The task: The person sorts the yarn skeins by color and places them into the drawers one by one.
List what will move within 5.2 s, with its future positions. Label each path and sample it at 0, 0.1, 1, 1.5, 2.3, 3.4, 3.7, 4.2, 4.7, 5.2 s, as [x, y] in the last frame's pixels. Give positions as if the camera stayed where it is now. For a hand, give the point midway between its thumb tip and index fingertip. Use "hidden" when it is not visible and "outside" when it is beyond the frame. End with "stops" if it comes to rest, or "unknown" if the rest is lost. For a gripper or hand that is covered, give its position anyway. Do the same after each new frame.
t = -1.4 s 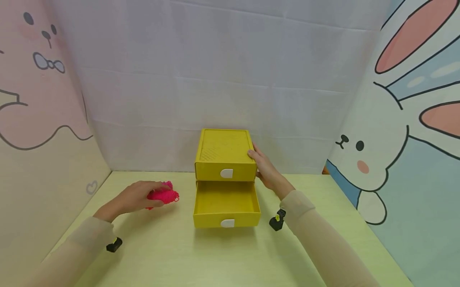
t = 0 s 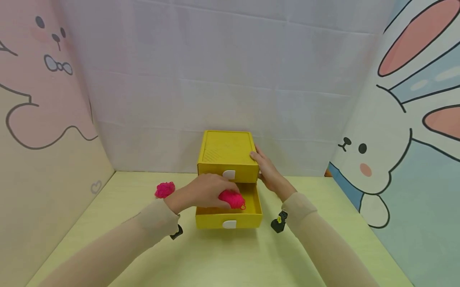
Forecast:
long red-pink yarn skein: [231, 199] [233, 201] [245, 206] [239, 206] stops
left hand: [233, 203] [236, 204] [248, 207] [246, 205] [213, 188] [174, 186] [170, 184] [169, 186] [170, 190] [170, 194]

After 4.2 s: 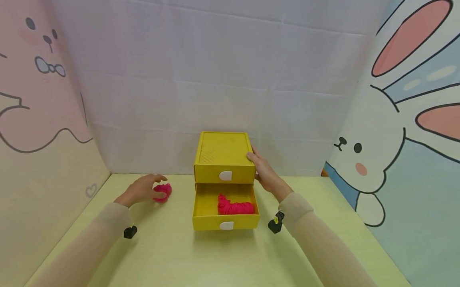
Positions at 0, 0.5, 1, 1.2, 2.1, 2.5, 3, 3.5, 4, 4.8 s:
small magenta yarn skein: [162, 192] [163, 190] [165, 193] [165, 192] [179, 187] [194, 190] [207, 197] [213, 203] [212, 205] [205, 204]
left hand: [165, 188] [167, 193] [166, 196] [166, 194] [184, 189] [199, 193] [211, 202] [213, 209] [216, 211] [222, 205]

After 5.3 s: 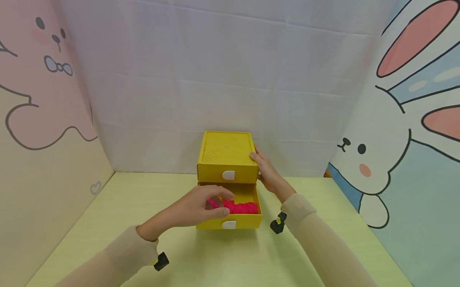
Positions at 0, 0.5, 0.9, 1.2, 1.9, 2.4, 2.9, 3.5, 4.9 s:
yellow drawer with white handle: [229, 210] [229, 210] [229, 210] [229, 210] [228, 207] [227, 202] [227, 194] [227, 191] [228, 190]
left hand: [230, 207] [237, 231] [237, 235] [235, 232] [232, 224] [230, 211] [230, 199] [230, 193] [218, 191]

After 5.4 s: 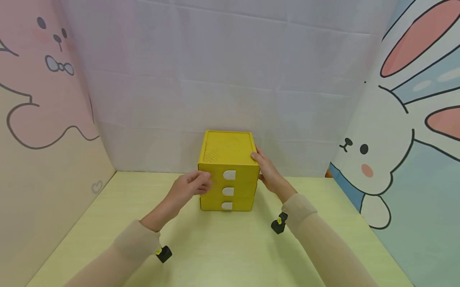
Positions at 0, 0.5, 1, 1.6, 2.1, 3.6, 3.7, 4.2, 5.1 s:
left hand: [210, 177] [196, 148] [198, 146] [203, 147] stops

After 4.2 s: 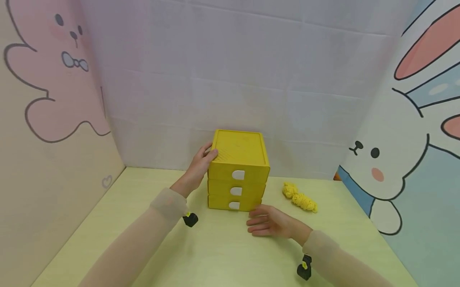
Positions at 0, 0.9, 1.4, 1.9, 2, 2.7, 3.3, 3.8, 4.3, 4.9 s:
yellow drawer with white handle: [234, 204] [234, 204] [234, 204] [234, 204] [233, 206] [234, 213] [234, 218] [234, 223] stops
right hand: [251, 212] [233, 208] [231, 208] [231, 208] [231, 210] [231, 222] [231, 234] [230, 244] [230, 245] [253, 255]

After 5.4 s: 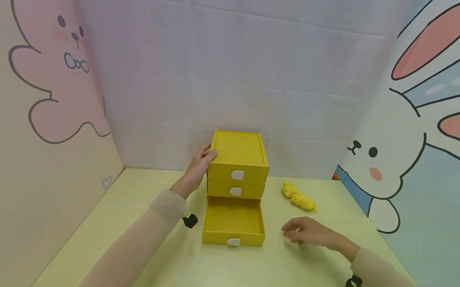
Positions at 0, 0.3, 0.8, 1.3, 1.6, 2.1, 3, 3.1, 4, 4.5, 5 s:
long yellow yarn skein: [303, 203] [303, 203] [303, 203] [300, 199] [299, 201] [288, 203] [238, 212] [234, 214] [220, 220] stops
right hand: [284, 234] [289, 227] [297, 202] [297, 199] [297, 202] [284, 203] [234, 213] [230, 214] [215, 220] [222, 214] [250, 207]

